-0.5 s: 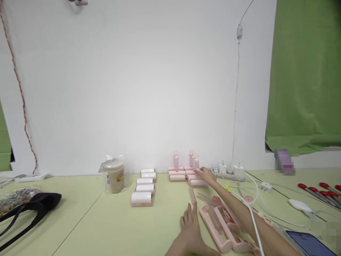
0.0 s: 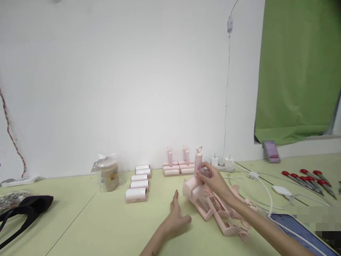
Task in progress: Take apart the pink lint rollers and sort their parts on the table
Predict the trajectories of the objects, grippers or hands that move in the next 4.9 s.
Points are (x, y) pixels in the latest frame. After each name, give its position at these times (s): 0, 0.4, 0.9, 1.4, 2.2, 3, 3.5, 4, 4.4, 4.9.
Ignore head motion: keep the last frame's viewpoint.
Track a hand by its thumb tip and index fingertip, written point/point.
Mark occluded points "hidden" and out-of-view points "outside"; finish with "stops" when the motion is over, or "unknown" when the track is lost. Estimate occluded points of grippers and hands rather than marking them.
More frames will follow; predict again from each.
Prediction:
white lint roll: (191, 191) (189, 246) (183, 215) outside outside outside outside outside (167, 232) (161, 229)
pink lint roller frame: (194, 184) (183, 232) (189, 221) outside outside outside outside outside outside outside
translucent roller handle: (198, 164) (189, 213) (229, 237) outside outside hidden hidden hidden outside outside
metal screwdriver: (206, 172) (196, 228) (222, 250) (225, 231) outside outside outside outside outside (207, 226)
left hand: (194, 223)/(176, 193) outside/(174, 216) (168, 224)/(157, 198) (183, 253)/(182, 233) outside/(186, 244) (184, 248)/(177, 234) (173, 229)/(176, 236) (175, 231)/(177, 239) (178, 208)/(174, 220) (174, 201)/(168, 214)
right hand: (196, 171)/(197, 171) (192, 227)/(193, 224) (203, 228)/(196, 219) (206, 224)/(196, 215) outside outside outside outside (200, 240)/(195, 248) (193, 213)/(192, 220)

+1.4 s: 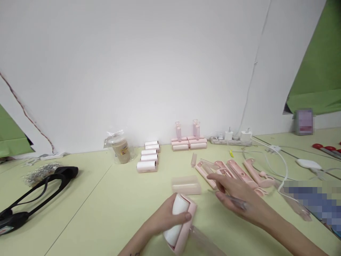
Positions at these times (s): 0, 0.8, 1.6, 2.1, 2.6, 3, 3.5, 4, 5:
white lint roll: (176, 220) (184, 224) (180, 220) (176, 220) (177, 220) (174, 198) (167, 196) (187, 164) (177, 156)
pink lint roller frame: (186, 226) (194, 231) (192, 232) (197, 232) (198, 232) (205, 228) stops
translucent roller handle: (205, 242) (211, 246) hidden hidden hidden (215, 242) stops
metal screwdriver: (235, 201) (233, 240) (201, 221) (222, 239) (224, 241) (224, 222) (216, 195) (203, 153) hidden
left hand: (190, 215)/(189, 199) (193, 221)/(193, 208) (191, 211)/(185, 199) (181, 196)/(183, 201) (183, 198)/(185, 203) (186, 179)/(182, 188) (182, 174)/(176, 184) (198, 168)/(192, 159) (181, 153)/(170, 145)
right hand: (215, 194)/(205, 186) (215, 224)/(207, 229) (200, 225)/(195, 226) (210, 226)/(206, 236) (213, 228)/(207, 237) (208, 206)/(201, 213) (201, 184)/(200, 190) (188, 149)/(191, 153) (178, 172)/(177, 164)

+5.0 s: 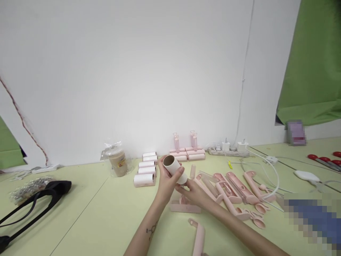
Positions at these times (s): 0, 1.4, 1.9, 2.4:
white lint roll: (175, 169) (144, 185) (141, 189) (141, 189)
pink lint roller frame: (199, 239) (199, 239) (196, 222) (164, 205)
clear roller cover: (185, 205) (145, 192) (141, 196) (141, 196)
translucent roller handle: outside outside (204, 239) (225, 211)
metal screwdriver: hidden (210, 221) (222, 222) (234, 223)
left hand: (179, 166)/(168, 157) (144, 195)/(142, 176) (201, 228)/(198, 235) (171, 207)/(164, 193)
right hand: (177, 186)/(176, 177) (202, 225)/(212, 228) unknown

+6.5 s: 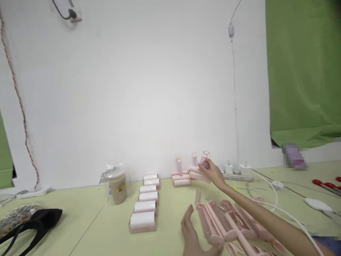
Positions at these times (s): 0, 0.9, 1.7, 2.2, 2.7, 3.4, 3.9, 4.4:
white lint roll: (198, 176) (193, 225) outside outside outside outside outside (211, 216)
pink lint roller frame: (199, 171) (203, 234) outside outside outside outside outside outside
translucent roller handle: (205, 160) (233, 223) outside hidden hidden hidden outside hidden
metal screwdriver: (206, 166) (256, 240) outside outside outside outside outside (228, 202)
left hand: (215, 245)/(190, 209) outside/(176, 225) outside outside outside (183, 253)/outside (206, 240)/(194, 251) (227, 225)/(217, 211)
right hand: (199, 166)/(202, 166) (231, 230)/(223, 222) outside outside unknown

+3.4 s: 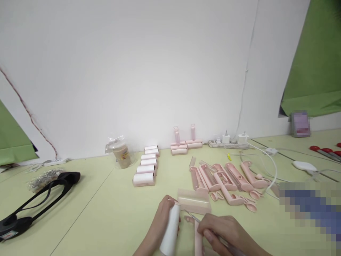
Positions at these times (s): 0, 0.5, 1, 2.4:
white lint roll: (170, 230) (174, 209) (199, 174) (197, 195)
metal screwdriver: (217, 238) (240, 227) (214, 163) (228, 188)
left hand: (173, 198)/(175, 206) (191, 190)/(181, 197) (210, 180)/(203, 171) (204, 202)/(209, 187)
right hand: (205, 232)/(202, 240) (214, 209)/(210, 218) (199, 157)/(207, 169) (220, 186)/(217, 191)

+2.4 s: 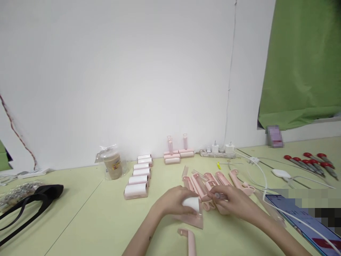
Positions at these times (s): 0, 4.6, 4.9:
white lint roll: (191, 206) (136, 201) (136, 201)
metal screwdriver: (219, 196) hidden (253, 204)

